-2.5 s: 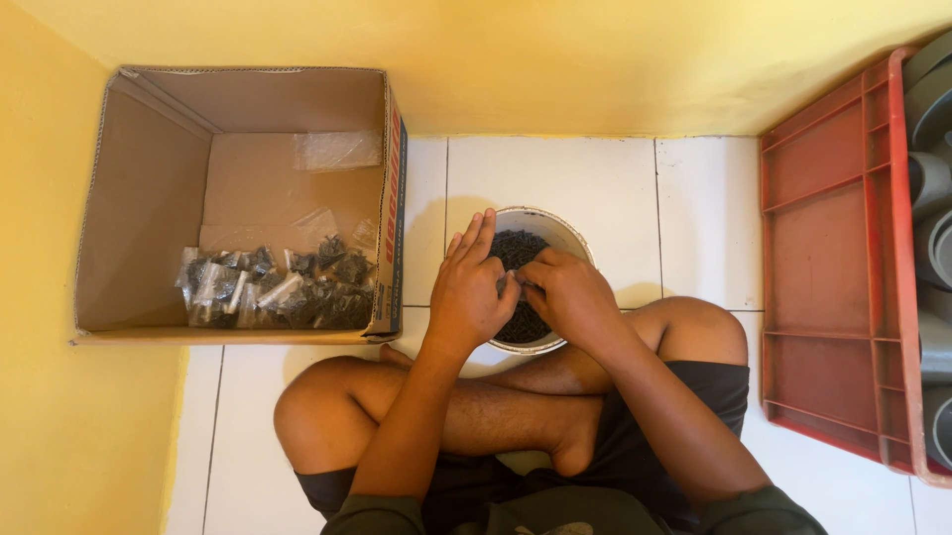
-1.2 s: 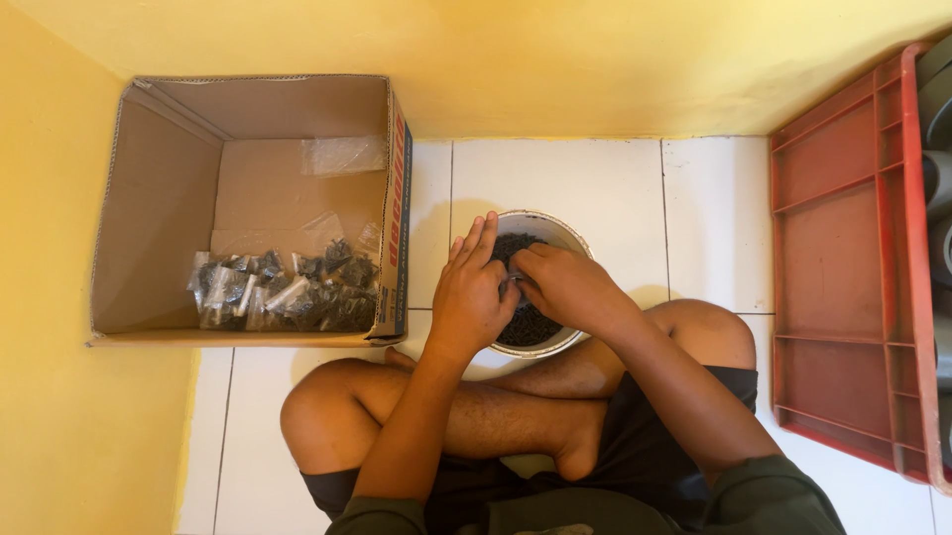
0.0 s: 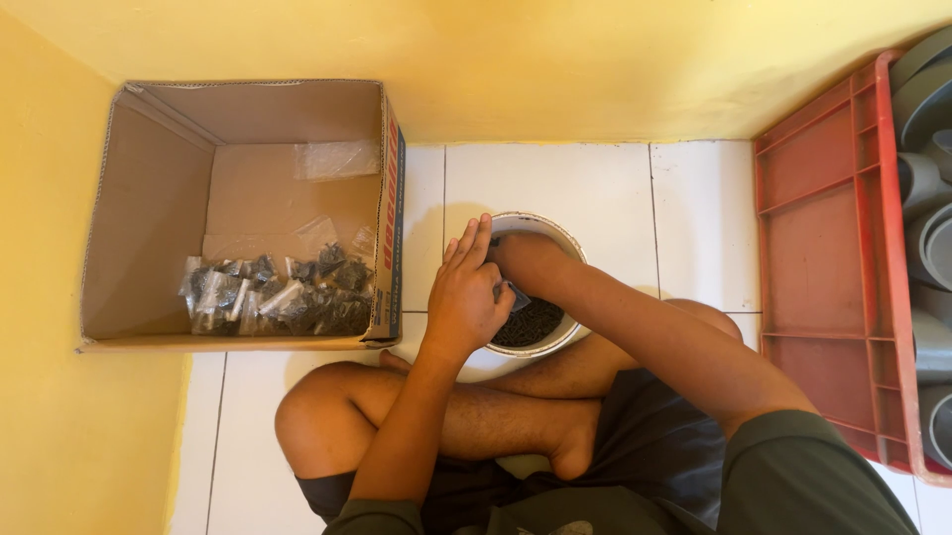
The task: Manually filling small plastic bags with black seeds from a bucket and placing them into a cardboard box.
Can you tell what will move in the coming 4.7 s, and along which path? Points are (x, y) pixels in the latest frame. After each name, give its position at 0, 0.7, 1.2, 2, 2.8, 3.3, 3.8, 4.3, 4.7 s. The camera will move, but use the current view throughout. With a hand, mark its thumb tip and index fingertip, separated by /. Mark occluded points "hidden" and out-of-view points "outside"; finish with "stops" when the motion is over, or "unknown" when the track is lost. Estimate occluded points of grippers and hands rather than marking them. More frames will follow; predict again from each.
right hand: (505, 277)/(495, 268) (500, 272)/(491, 262) (501, 270)/(486, 250) (526, 296)/(525, 282) (521, 295)/(521, 273) (522, 279)/(523, 275) (523, 281)/(518, 275) (538, 288)/(528, 281) (537, 312)/(553, 311)

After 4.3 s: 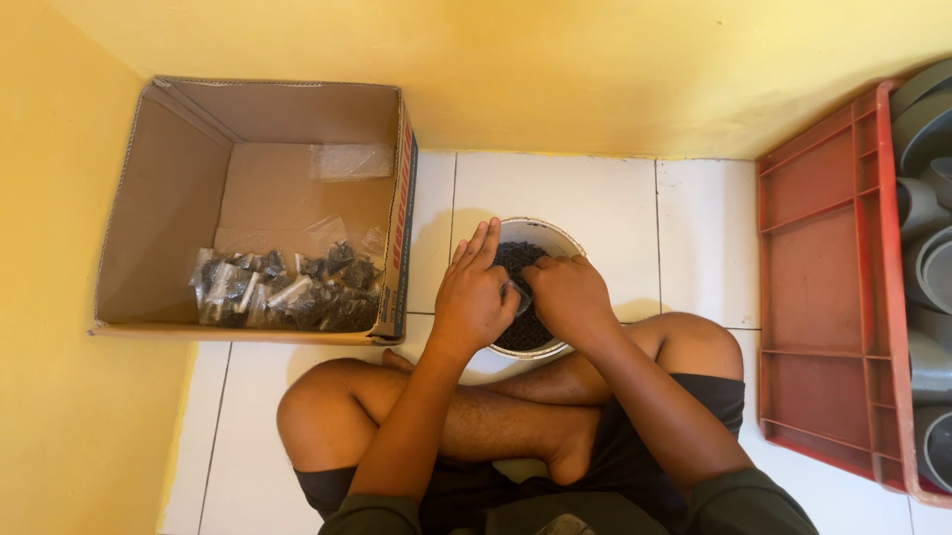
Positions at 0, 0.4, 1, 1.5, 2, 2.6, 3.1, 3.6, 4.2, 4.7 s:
right hand: (542, 292)/(532, 285) (540, 316)/(556, 316) (544, 311)/(552, 310) (542, 312)/(547, 302) (539, 320)/(552, 310) (544, 318)/(556, 314) (539, 315)/(556, 311) (550, 310)/(554, 312) (555, 313)/(556, 319) (554, 308)/(557, 312)

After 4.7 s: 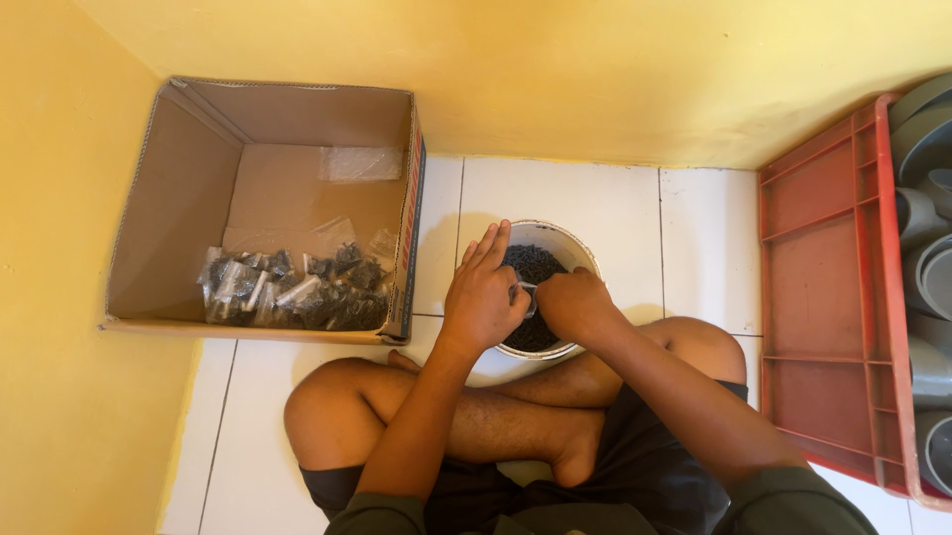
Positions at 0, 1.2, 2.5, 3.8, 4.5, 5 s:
small clear plastic bag: (528, 299) (528, 293) (531, 300) (531, 296) (538, 285) (543, 245)
left hand: (517, 289)/(505, 297) (519, 282)/(509, 291) (520, 288)/(507, 297) (520, 286)/(508, 291) (522, 273)/(509, 281) (532, 220)/(533, 214)
right hand: (560, 309)/(562, 313) (538, 297)/(535, 289) (556, 292)/(553, 285) (547, 275)/(549, 271) (551, 278)/(551, 259) (568, 234)/(543, 228)

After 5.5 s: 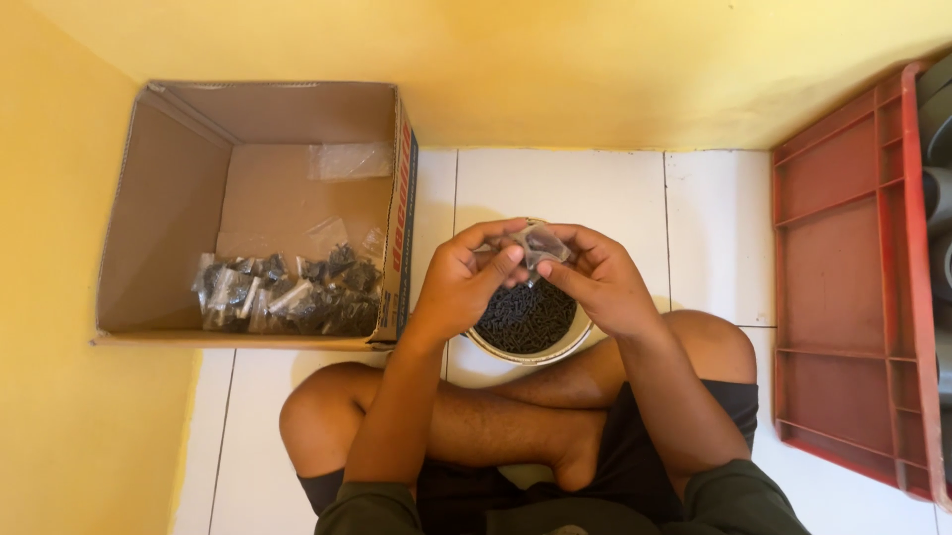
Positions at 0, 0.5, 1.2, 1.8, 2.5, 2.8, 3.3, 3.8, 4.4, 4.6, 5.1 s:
small clear plastic bag: (537, 250) (533, 257) (537, 252) (519, 259) (545, 250) (533, 255) (538, 251) (536, 256) (532, 261) (526, 262) (541, 266)
left hand: (517, 250)/(522, 223) (524, 256)/(526, 225) (525, 256)/(534, 242) (522, 255)/(513, 244) (540, 264)/(530, 253) (522, 254)/(519, 240) (527, 258)/(525, 244) (526, 254)/(515, 250) (533, 261)/(524, 250) (524, 254)/(509, 247) (543, 277)/(533, 266)
right hand: (544, 262)/(536, 228) (555, 241)/(554, 225) (553, 242)/(547, 226) (528, 276)/(528, 251) (553, 252)/(561, 247) (545, 264)/(551, 253) (553, 252)/(562, 240) (545, 269)/(546, 248) (543, 262)/(554, 256) (532, 277)/(535, 259) (550, 263)/(560, 248)

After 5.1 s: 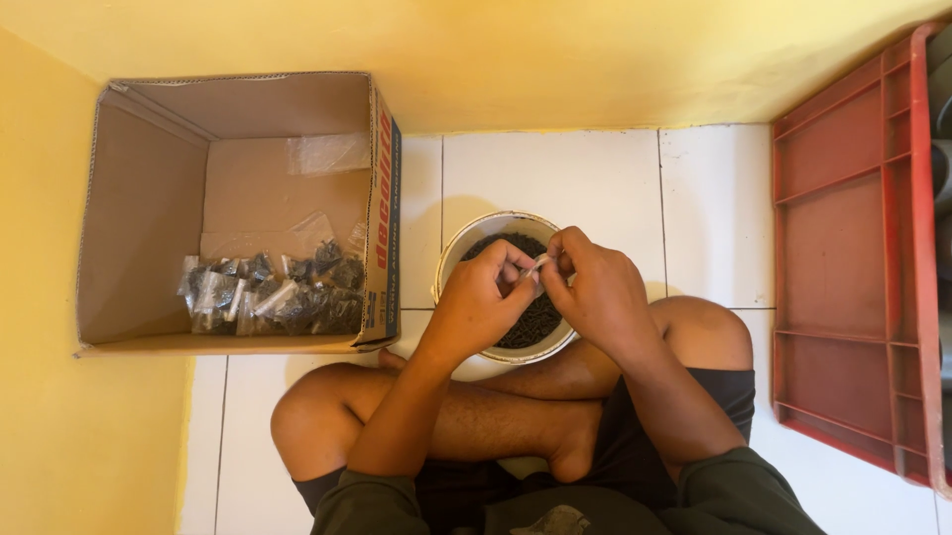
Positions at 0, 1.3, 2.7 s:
small clear plastic bag: (535, 267) (534, 279) (532, 246)
right hand: (545, 264)/(555, 249) (554, 291)/(550, 282) (534, 257)/(545, 244)

